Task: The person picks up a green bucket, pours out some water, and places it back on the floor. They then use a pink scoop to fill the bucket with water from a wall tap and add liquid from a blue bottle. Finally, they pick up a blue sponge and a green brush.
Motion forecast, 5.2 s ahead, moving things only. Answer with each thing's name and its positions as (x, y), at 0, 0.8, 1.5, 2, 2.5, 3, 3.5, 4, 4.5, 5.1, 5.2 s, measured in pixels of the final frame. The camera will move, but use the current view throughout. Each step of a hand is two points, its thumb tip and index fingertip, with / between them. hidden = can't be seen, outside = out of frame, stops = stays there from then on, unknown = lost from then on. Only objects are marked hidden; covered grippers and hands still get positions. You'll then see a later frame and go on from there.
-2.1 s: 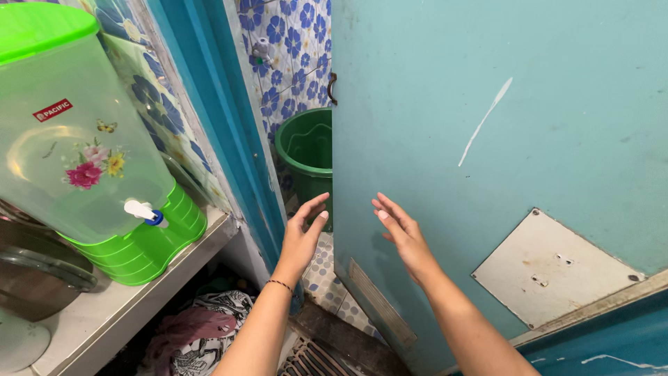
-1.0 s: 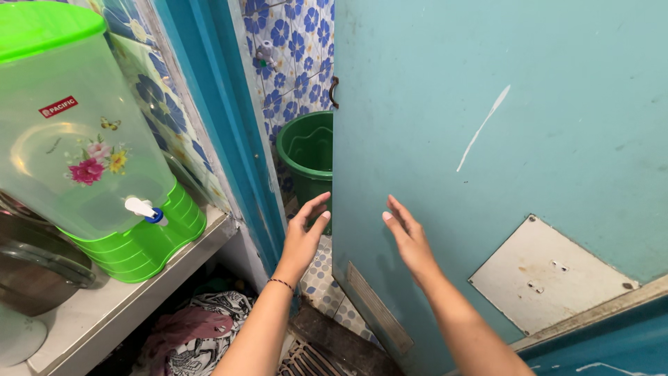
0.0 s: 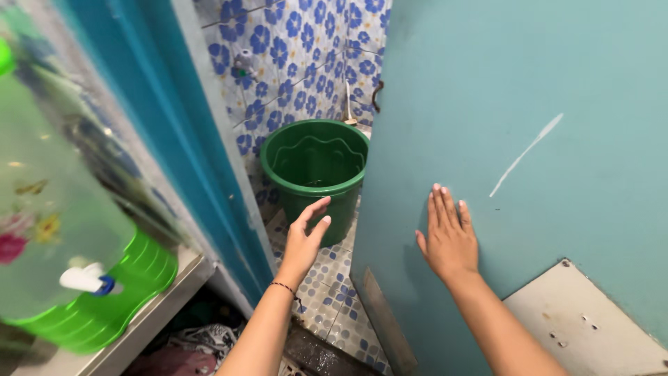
teal door: (511, 193) (505, 197) (515, 199) (481, 196) (481, 196) hidden hidden hidden hidden hidden hidden
large green bucket: (315, 175) (315, 175) (315, 175) (315, 175) (315, 175) (315, 175) (315, 175) (315, 175) (315, 175) (296, 137) (296, 139)
left hand: (328, 220)/(328, 199) (295, 175)/(299, 160) (295, 163)/(298, 149) (302, 129)/(304, 120) (300, 103)/(300, 96) (290, 96)/(284, 91) (295, 141)/(288, 137) (280, 147)/(263, 142) (277, 153)/(265, 148) (266, 152)/(255, 141) (265, 153)/(253, 143)
right hand: (420, 232)/(435, 194) (400, 216)/(421, 187) (385, 200)/(403, 173) (378, 167)/(393, 147) (343, 115)/(352, 102) (326, 95)/(326, 80) (321, 135)/(318, 126) (329, 133)/(336, 119) (326, 136)/(328, 121) (332, 132)/(326, 120) (333, 130)/(328, 117)

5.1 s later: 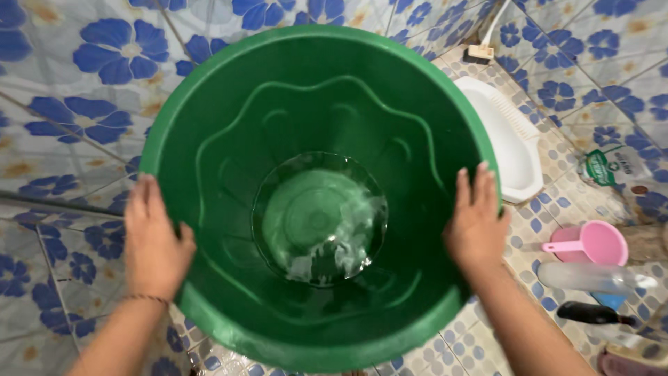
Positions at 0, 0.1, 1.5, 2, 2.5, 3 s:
right hand: (460, 221)/(467, 171) (468, 211)/(477, 160) (464, 178)/(493, 130) (463, 180)/(498, 150) (474, 177)/(508, 148) (431, 268)/(481, 239)

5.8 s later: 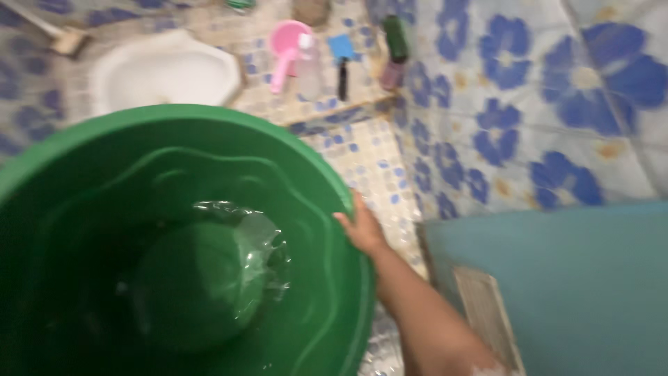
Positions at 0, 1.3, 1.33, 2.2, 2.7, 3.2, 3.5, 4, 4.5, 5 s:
large green bucket: (188, 256) (234, 241) (238, 244) (299, 242) (310, 220) (334, 197) (319, 204) (302, 203) (289, 202) (333, 196)
right hand: (338, 208)/(353, 181) outside/(237, 341) outside/(241, 341) (342, 357)/(352, 322) (351, 329)/(357, 302) (362, 283)/(367, 249) (361, 277)/(362, 241) (364, 267)/(363, 232) (370, 262)/(372, 225) (376, 264)/(382, 229)

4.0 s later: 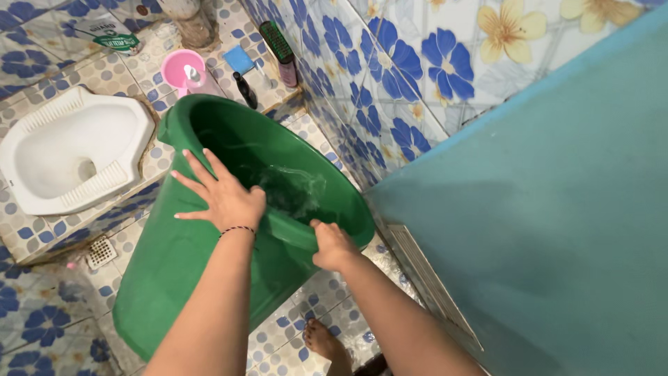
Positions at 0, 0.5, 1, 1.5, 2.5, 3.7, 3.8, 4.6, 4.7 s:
large green bucket: (238, 225) (227, 228) (266, 206) (257, 212) (186, 249) (211, 214) (211, 214) (190, 234) (184, 251)
left hand: (257, 193)/(205, 150) (271, 182)/(223, 136) (285, 178)/(238, 132) (296, 177)/(252, 131) (224, 232)/(190, 188) (165, 220)/(155, 219) (167, 219)/(156, 217) (185, 220)/(142, 182) (191, 223)/(148, 188)
right hand: (320, 256)/(311, 225) (325, 249)/(318, 215) (330, 249)/(327, 215) (337, 246)/(334, 215) (262, 303)/(265, 273) (223, 265)/(224, 246) (224, 265)/(225, 246) (225, 284)/(226, 264) (231, 284)/(232, 262)

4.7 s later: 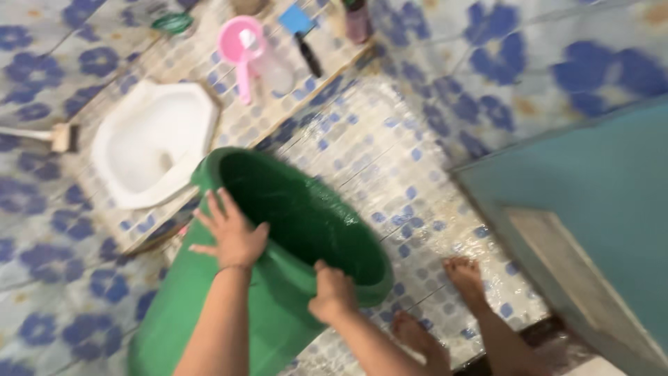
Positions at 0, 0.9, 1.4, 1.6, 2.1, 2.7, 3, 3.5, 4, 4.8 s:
large green bucket: (261, 261) (262, 200) (271, 196) (272, 210) (283, 201) (272, 214) (265, 208) (265, 215) (253, 214) (266, 210)
left hand: (264, 227)/(215, 188) (210, 184)/(188, 175) (219, 195)/(200, 187) unknown
right hand: (316, 298)/(313, 270) (288, 283)/(290, 283) (295, 279)/(297, 283) (301, 284)/(304, 280) (307, 294)/(308, 278) (290, 294)/(280, 279) (292, 288)/(281, 273) (298, 266)/(312, 247) (305, 269)/(310, 247) (338, 231)/(334, 214)

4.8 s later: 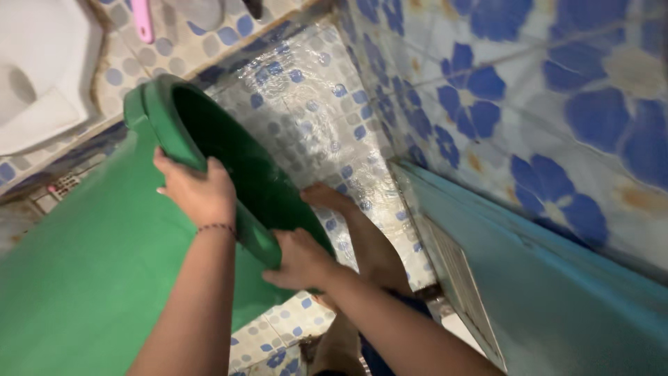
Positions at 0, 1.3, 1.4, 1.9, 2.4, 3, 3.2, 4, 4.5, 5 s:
large green bucket: (157, 245) (142, 268) (137, 268) (58, 335) outside outside outside outside outside outside
left hand: (214, 160)/(156, 146) (217, 149)/(158, 136) (217, 150)/(158, 135) (160, 204)/(96, 196) outside outside outside outside outside outside
right hand: (267, 273)/(262, 246) (282, 262)/(281, 238) (279, 261)/(278, 236) (220, 329)/(216, 299) outside outside outside/(22, 373) outside outside outside

